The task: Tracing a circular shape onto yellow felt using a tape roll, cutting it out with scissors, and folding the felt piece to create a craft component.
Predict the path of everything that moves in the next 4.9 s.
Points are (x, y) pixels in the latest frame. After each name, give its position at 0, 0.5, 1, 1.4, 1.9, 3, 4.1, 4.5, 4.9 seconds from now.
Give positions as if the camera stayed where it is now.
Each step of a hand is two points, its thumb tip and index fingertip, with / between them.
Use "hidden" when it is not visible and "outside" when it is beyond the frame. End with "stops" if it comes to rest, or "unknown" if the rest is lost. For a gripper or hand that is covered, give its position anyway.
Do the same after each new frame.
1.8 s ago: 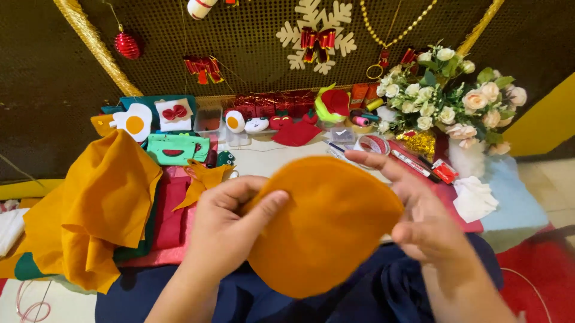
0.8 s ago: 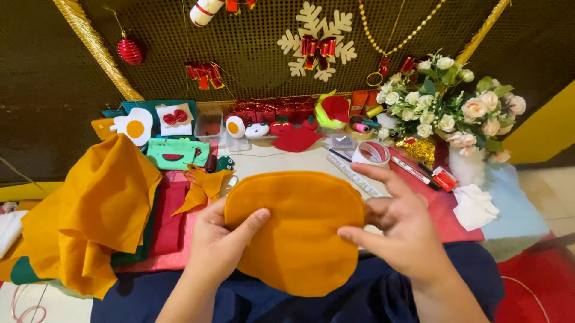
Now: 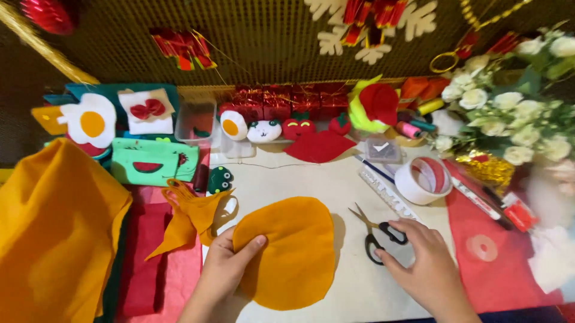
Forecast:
round yellow felt piece: (287, 253) (280, 249) (288, 254) (296, 250) (296, 270) (308, 259) (303, 246) (324, 266) (334, 297)
black-handled scissors: (376, 233) (386, 231) (353, 247) (360, 253) (379, 266) (368, 228) (388, 234) stops
left hand: (263, 237)/(265, 228) (254, 250)/(257, 235) (263, 254)/(270, 237) (269, 246)/(268, 241) (229, 289)/(265, 236) (291, 235)/(276, 201) outside/(336, 268) outside/(339, 292) (344, 322)/(344, 314)
right hand: (379, 252)/(389, 223) (381, 248)/(393, 224) (324, 262)/(348, 230) (330, 260)/(365, 234) (342, 297)/(362, 250) (353, 248)/(376, 221) (367, 279)/(347, 259) (351, 299)/(359, 297) (358, 317)/(357, 316)

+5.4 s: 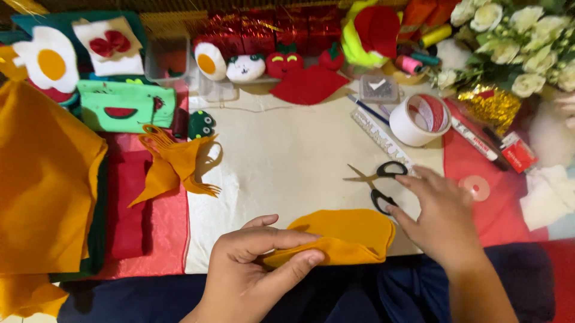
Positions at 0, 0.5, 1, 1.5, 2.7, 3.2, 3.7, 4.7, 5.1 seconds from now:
round yellow felt piece: (334, 239) (314, 254) outside outside outside outside outside outside outside
black-handled scissors: (377, 181) (386, 189) outside outside hidden hidden outside outside outside
left hand: (319, 258)/(317, 243) (299, 274)/(293, 257) outside outside unknown
right hand: (387, 206)/(398, 178) (385, 200)/(394, 181) outside/(570, 301) outside unknown

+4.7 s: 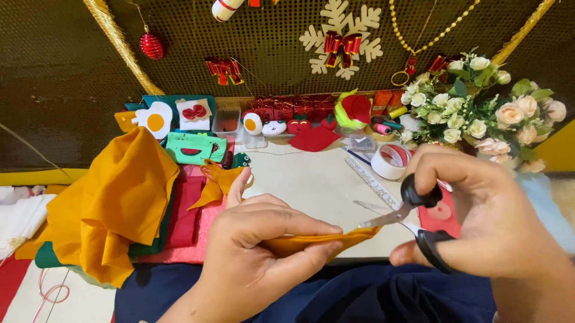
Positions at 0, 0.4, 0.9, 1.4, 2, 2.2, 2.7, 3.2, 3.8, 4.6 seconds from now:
round yellow felt piece: (316, 241) (318, 240) (315, 246) (319, 240) (317, 234) (312, 236) (317, 222) (336, 214) (327, 251) (329, 264)
black-handled scissors: (404, 219) (383, 235) (379, 237) (415, 210) (411, 202) (411, 204) (432, 192) (477, 202) (456, 224) (528, 233)
left hand: (336, 246)/(333, 235) (335, 250)/(340, 235) (336, 254)/(343, 241) (302, 216)/(302, 208) (299, 217)/(300, 207) (296, 215)/(296, 207) (307, 241)/(298, 193) (286, 225)/(280, 219) (316, 256)/(308, 248) (318, 280)/(308, 271)
right hand: (389, 255)/(428, 212) (395, 258)/(421, 222) (388, 251)/(412, 229) (369, 233)/(400, 193) (356, 214)/(397, 184) (355, 216)/(396, 186) (371, 209)/(417, 169) (413, 213)/(447, 182) (383, 247)/(424, 198) (493, 290)/(509, 215)

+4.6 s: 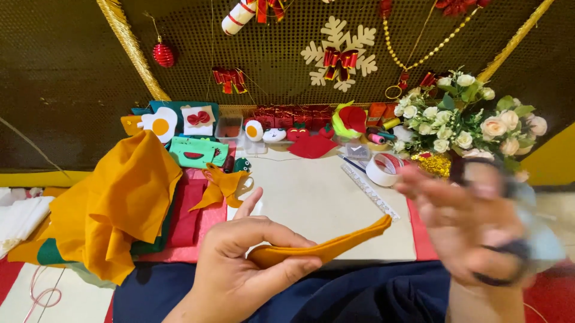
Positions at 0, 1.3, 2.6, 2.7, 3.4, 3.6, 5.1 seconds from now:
round yellow felt piece: (325, 249) (333, 288) (340, 297) (340, 299) (342, 295) (335, 274) (333, 248)
black-handled scissors: (494, 220) (390, 278) (402, 279) (401, 280) (452, 277) (442, 272) (445, 255)
left hand: (315, 262)/(307, 255) (347, 287)/(340, 282) (345, 294)/(342, 288) (345, 295)/(343, 289) (349, 289)/(342, 283) (334, 290)/(327, 237) (291, 240)/(291, 229)
right hand: (467, 270)/(479, 205) (393, 289)/(434, 274) (384, 298)/(453, 288) (383, 299)/(455, 287) outside/(417, 256) (383, 277)/(413, 244) (379, 256)/(408, 237)

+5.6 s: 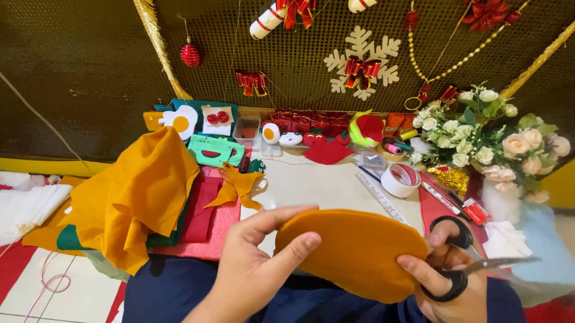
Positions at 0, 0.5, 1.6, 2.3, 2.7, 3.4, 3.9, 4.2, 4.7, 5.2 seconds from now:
round yellow felt piece: (352, 251) (333, 182) (322, 234) stops
black-handled scissors: (463, 265) (379, 175) (350, 241) (396, 217) (370, 207) (387, 211) (393, 216) (391, 215) (377, 214) (377, 214)
left hand: (316, 235)/(314, 210) (307, 177)/(302, 175) (316, 253)/(325, 225) (350, 251)/(348, 208) (350, 255)/(344, 203) (339, 242)/(339, 211) (347, 248)/(347, 212) (351, 249)/(351, 211) stops
right hand: (403, 257)/(411, 258) (359, 182)/(375, 173) (339, 263)/(348, 225) (374, 239)/(403, 198) (374, 243)/(392, 211) (382, 238)/(406, 215) (386, 243)/(410, 218) (385, 233)/(408, 219) (378, 225)/(392, 220) (354, 184)/(358, 177)

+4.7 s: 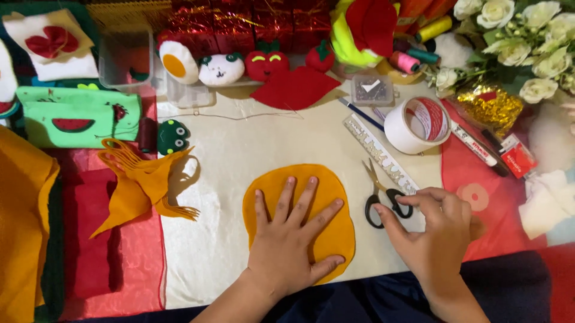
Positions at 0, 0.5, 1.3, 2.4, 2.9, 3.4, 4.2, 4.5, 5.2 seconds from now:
small sewing pin: hidden hidden hidden hidden (333, 280) (324, 291) (318, 295) stops
left hand: (342, 259)/(341, 200) (343, 259)/(339, 200) (338, 258)/(333, 201) (322, 277)/(329, 241) (313, 302)/(310, 303) (312, 306)/(311, 304) (312, 302)/(309, 302) (310, 299)/(308, 297) (308, 307)/(302, 308)
right hand: (380, 206)/(401, 200) (345, 165)/(353, 152) (220, 64)/(222, 62) (334, 274)/(336, 271) (337, 282)/(338, 278) (333, 296)/(331, 294) (319, 300)/(326, 295) (326, 297)/(326, 298) (324, 297)/(323, 299)

